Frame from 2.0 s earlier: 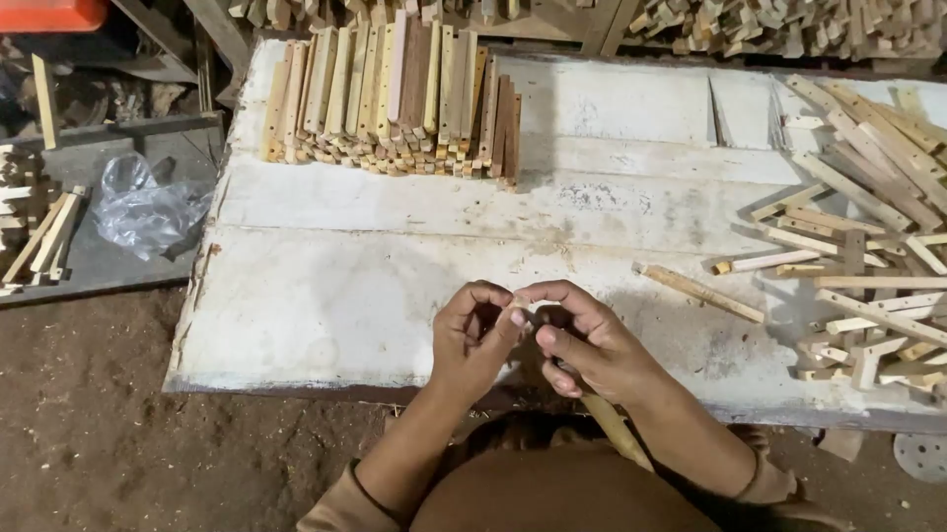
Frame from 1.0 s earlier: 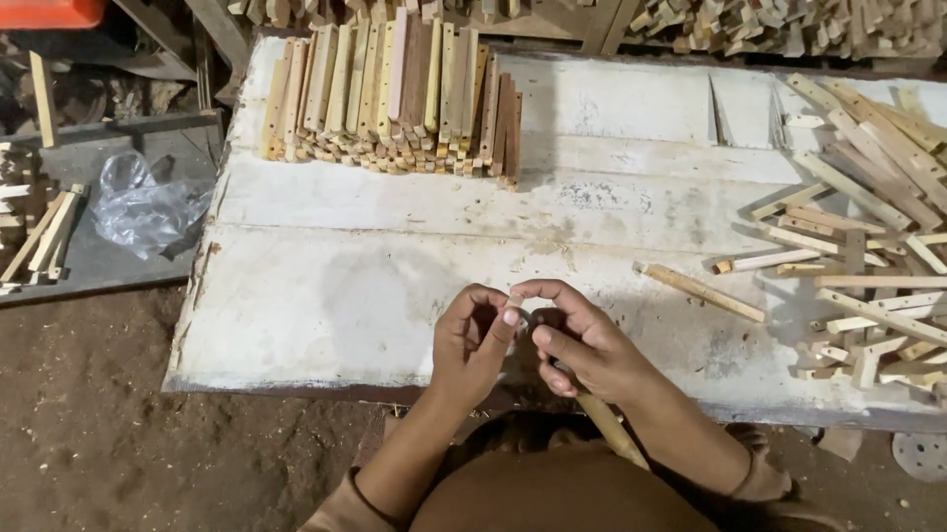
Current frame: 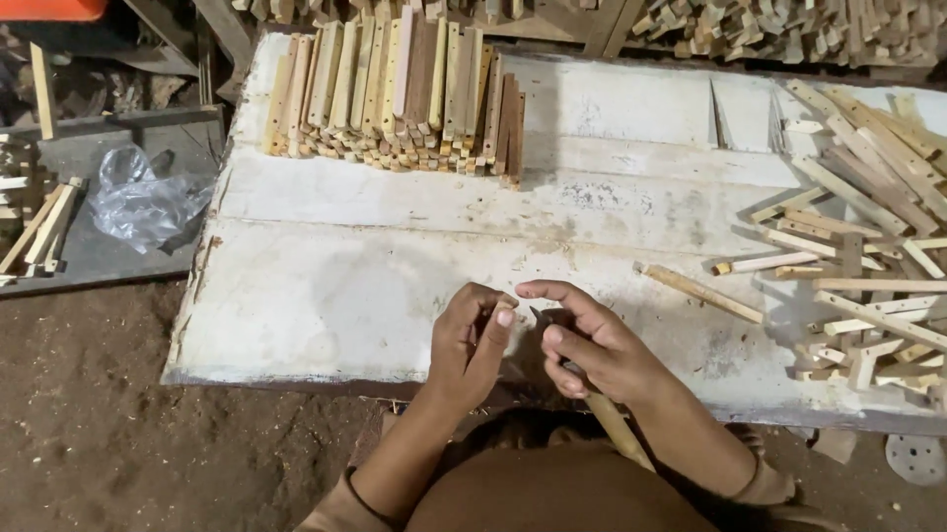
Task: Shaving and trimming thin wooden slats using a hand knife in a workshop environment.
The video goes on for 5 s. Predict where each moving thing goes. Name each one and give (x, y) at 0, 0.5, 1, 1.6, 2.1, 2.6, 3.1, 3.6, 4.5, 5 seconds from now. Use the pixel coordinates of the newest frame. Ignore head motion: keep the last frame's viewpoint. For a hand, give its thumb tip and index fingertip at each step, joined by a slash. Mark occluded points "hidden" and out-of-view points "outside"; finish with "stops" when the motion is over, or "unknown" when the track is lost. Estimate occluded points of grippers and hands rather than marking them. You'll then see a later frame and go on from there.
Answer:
knife with long wooden handle: (599, 402) (596, 408) (602, 404) (632, 369) (608, 372) (594, 208) (540, 144) (753, 225) (672, 389) (635, 420)
thin drilled wooden slat: (500, 315) (508, 322) (510, 324) (508, 360) (519, 364) (520, 144) (484, 79) (490, 102) stops
thin drilled wooden slat: (701, 293) (701, 293) (701, 293) (701, 293) (701, 293) (701, 293) (707, 286) (712, 281) (609, 386) (533, 362)
left hand: (505, 304)/(514, 304) (518, 314)/(517, 324) (514, 316)/(520, 317) (504, 317)/(529, 332) (544, 305)/(541, 307) (510, 199)/(501, 182) (497, 135)/(482, 134) (655, 255)/(663, 249) (605, 375)/(602, 348) (540, 328)/(529, 305)
right hand: (554, 332)/(527, 292) (544, 336)/(519, 308) (561, 334)/(541, 286) (604, 280)/(585, 245) (542, 325)/(547, 255) (539, 93)/(561, 57) (486, 43)/(512, 19) (721, 62)/(703, 32) (617, 321)/(616, 263) (592, 353)/(557, 314)

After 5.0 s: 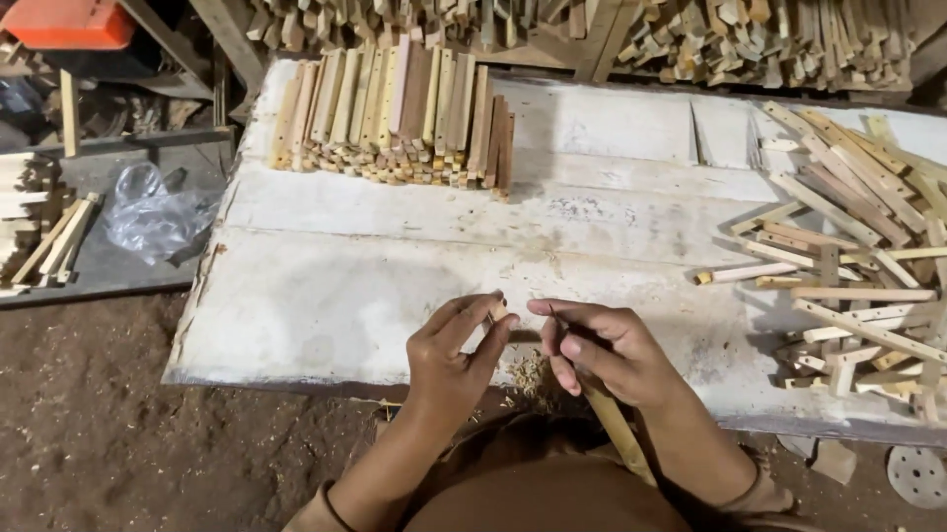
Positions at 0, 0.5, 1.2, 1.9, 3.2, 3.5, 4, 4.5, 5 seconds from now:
knife with long wooden handle: (604, 406) (577, 415) (606, 391) (571, 417) (571, 397) (575, 394) (587, 391) (574, 396) (611, 377)
thin drilled wooden slat: (490, 328) (490, 330) (494, 342) (478, 337) (473, 300) (477, 297) (483, 289) (487, 298) (493, 329)
left hand: (516, 319)/(504, 297) (499, 333)/(495, 304) (526, 343)/(520, 322) (508, 333)/(493, 337) (500, 298)/(513, 308) (504, 304)/(513, 309) (492, 294)/(508, 297) (506, 304)/(505, 311) (510, 332)/(516, 329)
right hand: (564, 343)/(532, 307) (520, 346)/(504, 309) (570, 302)/(554, 274) (523, 348)/(496, 320) (527, 324)/(513, 290) (532, 324)/(513, 297) (553, 309)/(535, 278) (530, 329)/(516, 298) (578, 285)/(566, 260)

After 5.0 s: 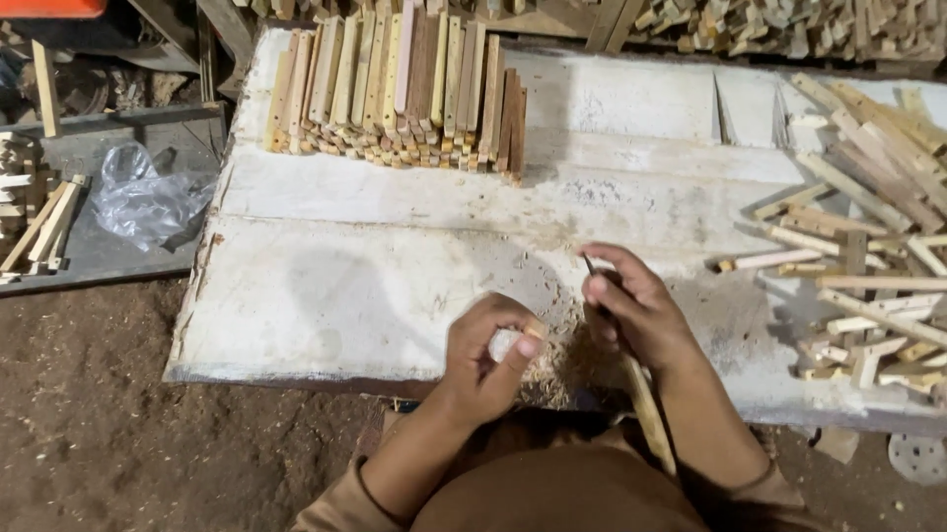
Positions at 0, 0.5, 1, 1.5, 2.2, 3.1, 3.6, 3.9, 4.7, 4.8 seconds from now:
knife with long wooden handle: (636, 377) (644, 376) (638, 392) (613, 403) (618, 402) (635, 391) (595, 415) stops
thin drilled wooden slat: (528, 344) (537, 307) (554, 315) (539, 309) (539, 312) (522, 325) (518, 331) (521, 330) (517, 320) (515, 321)
left hand: (534, 334)/(540, 329) (453, 296)/(483, 296) (549, 344)/(560, 297) (548, 309)/(550, 285) (549, 307)/(546, 275) (526, 316)/(540, 316) (530, 318)/(530, 341) (530, 320)/(526, 345) (519, 314)/(528, 318) (519, 316)/(526, 325)
right hand: (603, 279)/(588, 252) (600, 307)/(595, 265) (603, 304)/(591, 263) (572, 326)/(555, 287) (578, 321)/(555, 288) (605, 310)/(587, 265) (549, 348)/(528, 318) (556, 342)/(534, 320) (553, 336)/(527, 298) (548, 339)/(525, 302)

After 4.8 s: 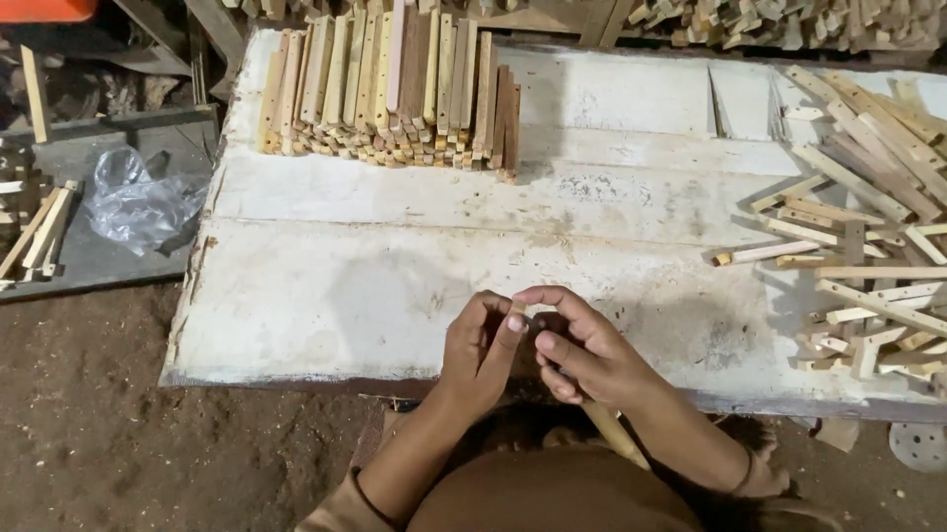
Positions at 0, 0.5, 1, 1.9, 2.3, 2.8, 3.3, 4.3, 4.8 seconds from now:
knife with long wooden handle: (592, 408) (604, 397) (595, 400) (632, 388) (628, 353) (526, 162) (529, 173) (806, 434) (681, 398)
thin drilled wooden slat: (512, 319) (523, 342) (510, 318) (507, 329) (542, 291) (447, 68) (406, 47) hidden hidden
thin drilled wooden slat: (799, 232) (799, 232) (799, 232) (799, 232) (799, 232) hidden hidden (834, 224) (668, 373)
left hand: (516, 314)/(522, 323) (524, 331)/(538, 333) (513, 308)/(526, 321) (508, 322)/(535, 308) (535, 334)/(529, 296) (444, 141)/(429, 124) (438, 116)/(411, 94) (722, 244)/(716, 240) (630, 334)/(642, 338)
right hand: (545, 337)/(522, 300) (559, 315)/(540, 293) (552, 327)/(530, 294) (605, 297)/(580, 256) (564, 272)/(568, 215) (461, 31)/outside (442, 38)/outside (817, 326)/(797, 297) (616, 309)/(602, 266)

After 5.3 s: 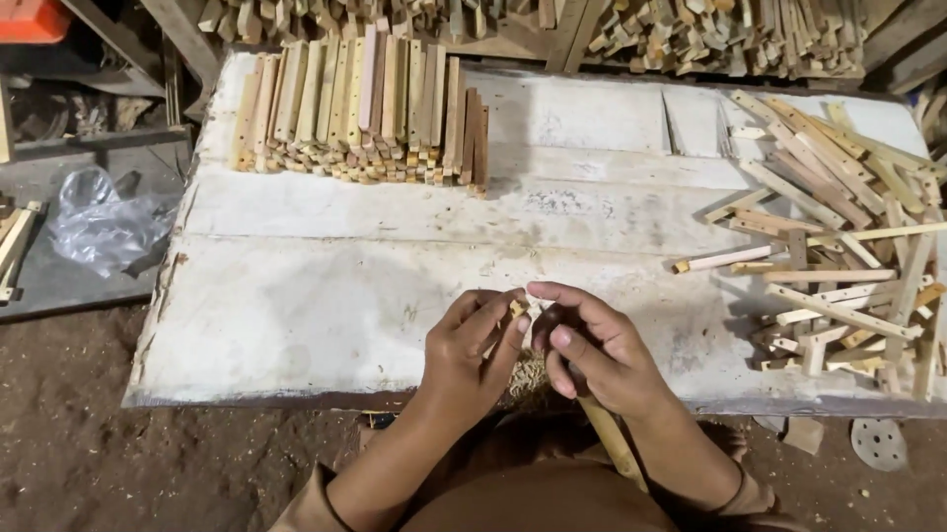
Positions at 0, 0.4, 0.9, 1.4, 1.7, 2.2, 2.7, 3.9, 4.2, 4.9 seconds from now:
knife with long wooden handle: (593, 409) (577, 412) (585, 397) (573, 411) (568, 408) (582, 397) (561, 408) (568, 417) (571, 413) (598, 389)
thin drilled wooden slat: (511, 322) (501, 320) (496, 318) (485, 320) (476, 321) (464, 309) (462, 312) (450, 329) (456, 328) (472, 313)
left hand: (525, 317)/(527, 288) (506, 323)/(509, 293) (515, 324)/(513, 296) (513, 325)/(508, 329) (505, 325)/(500, 329) (474, 314)/(503, 312) (490, 318)/(492, 329) (497, 325)/(492, 336) (500, 323)/(492, 335) (456, 330)/(479, 312)
right hand: (556, 333)/(533, 294) (534, 342)/(519, 304) (547, 322)/(530, 300) (532, 342)/(512, 305) (521, 335)/(500, 305) (546, 321)/(523, 293) (520, 344)/(501, 314) (527, 351)/(508, 320) (531, 340)/(506, 319) (555, 303)/(538, 281)

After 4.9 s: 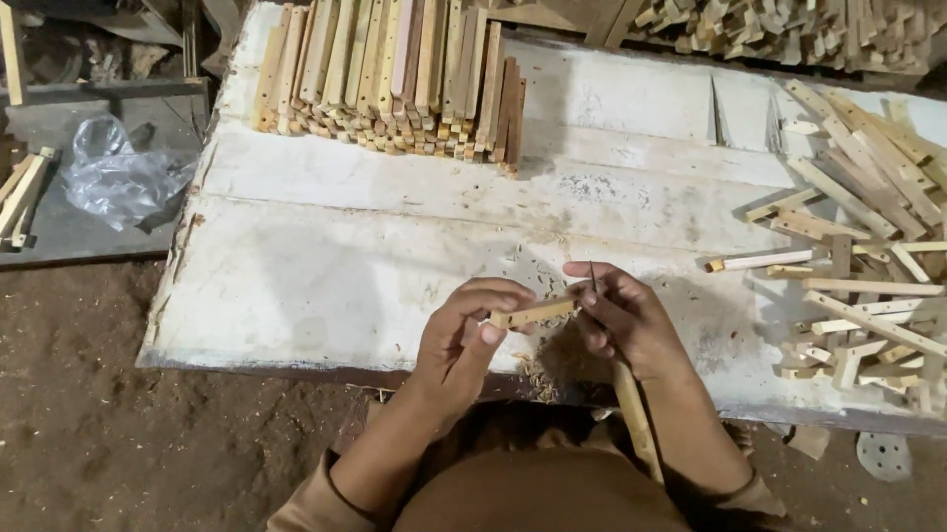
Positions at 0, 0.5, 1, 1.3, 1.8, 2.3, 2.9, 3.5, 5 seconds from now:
knife with long wooden handle: (626, 387) (612, 391) (605, 402) (609, 404) (615, 393) (598, 404) (597, 409) (614, 392) (593, 409)
thin drilled wooden slat: (534, 313) (529, 355) (542, 311) (544, 308) (545, 307) (526, 311) stops
left hand: (495, 322)/(519, 304) (549, 332)/(549, 321) (542, 313)/(540, 300) (536, 313)/(542, 298) (548, 309)/(544, 295) (534, 302)/(531, 312) (534, 305)/(531, 320) (512, 297)/(540, 318) (524, 305)/(534, 317)
right hand: (587, 296)/(570, 271) (562, 316)/(553, 282) (568, 326)/(556, 288) (571, 327)/(557, 295) (580, 313)/(564, 281) (560, 329)/(541, 291) (554, 334)/(539, 298) (584, 312)/(567, 277) (554, 334)/(536, 295)

